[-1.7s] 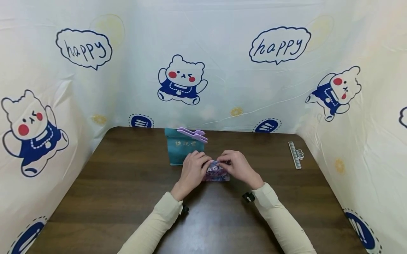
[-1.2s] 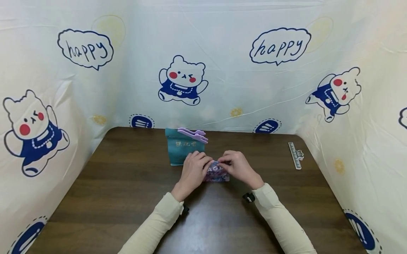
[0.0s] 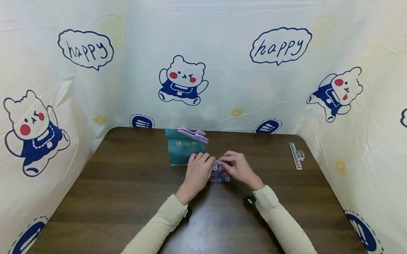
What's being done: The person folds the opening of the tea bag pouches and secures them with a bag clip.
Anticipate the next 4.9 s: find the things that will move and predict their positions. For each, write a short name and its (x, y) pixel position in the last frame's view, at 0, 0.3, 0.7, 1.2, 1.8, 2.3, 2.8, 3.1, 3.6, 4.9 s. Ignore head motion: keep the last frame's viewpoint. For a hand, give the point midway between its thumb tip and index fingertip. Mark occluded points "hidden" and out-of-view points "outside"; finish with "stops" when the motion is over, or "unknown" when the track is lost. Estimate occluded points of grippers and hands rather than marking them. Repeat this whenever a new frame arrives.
right hand: (212, 163) (213, 164) (216, 164) (216, 164) (219, 165) (213, 164) (211, 163) (212, 163) (215, 164) (221, 166)

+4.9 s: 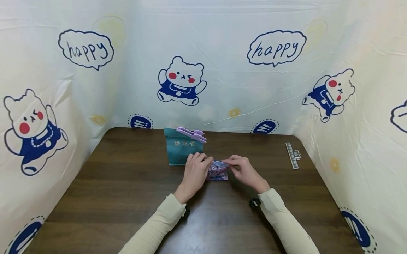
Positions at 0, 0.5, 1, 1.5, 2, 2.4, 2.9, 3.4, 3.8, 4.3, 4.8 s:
right hand: (219, 165) (212, 163) (211, 165) (210, 164) (213, 165) (215, 166) (216, 166) (218, 167) (220, 167) (222, 167) (250, 154)

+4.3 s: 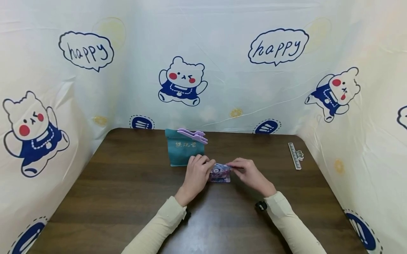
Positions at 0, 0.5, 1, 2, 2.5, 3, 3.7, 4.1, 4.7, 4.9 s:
white bag clip: (296, 156) (296, 156) (296, 156) (295, 154) (294, 153) (290, 155) (256, 159) (247, 164) (238, 165) (235, 163)
right hand: (223, 168) (252, 155) (290, 147) (296, 153) (295, 154) (289, 152) (257, 157) (245, 158) (238, 163) (235, 160)

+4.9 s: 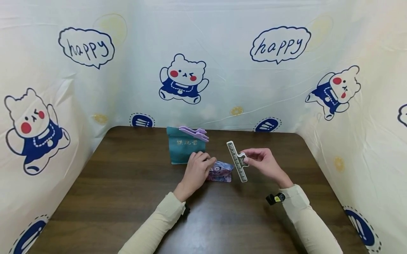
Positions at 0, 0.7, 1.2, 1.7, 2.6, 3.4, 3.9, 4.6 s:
white bag clip: (238, 161) (234, 158) (236, 161) (232, 164) (226, 164) (223, 162) (220, 160) (218, 160)
left hand: (210, 162) (210, 161) (210, 161) (210, 162) (209, 160) (207, 159) (204, 158) (203, 158)
right hand: (237, 158) (234, 157) (234, 161) (233, 164) (227, 164) (225, 164) (222, 163) (220, 161)

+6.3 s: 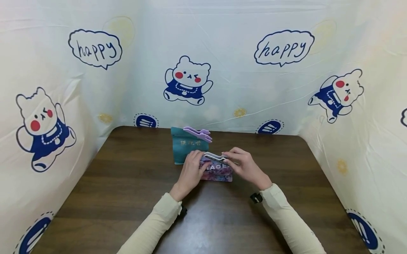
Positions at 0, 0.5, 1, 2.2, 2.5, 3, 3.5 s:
purple patterned tea pouch: (217, 170) (217, 170) (219, 170) (235, 169) (237, 166) (241, 154) (239, 155)
white bag clip: (216, 158) (217, 158) (218, 158) (234, 159) (238, 156) (241, 143) (239, 143)
left hand: (204, 158) (204, 159) (207, 161) (227, 159) (230, 156) (233, 144) (230, 143)
right hand: (217, 159) (216, 158) (213, 161) (232, 161) (235, 158) (238, 145) (235, 144)

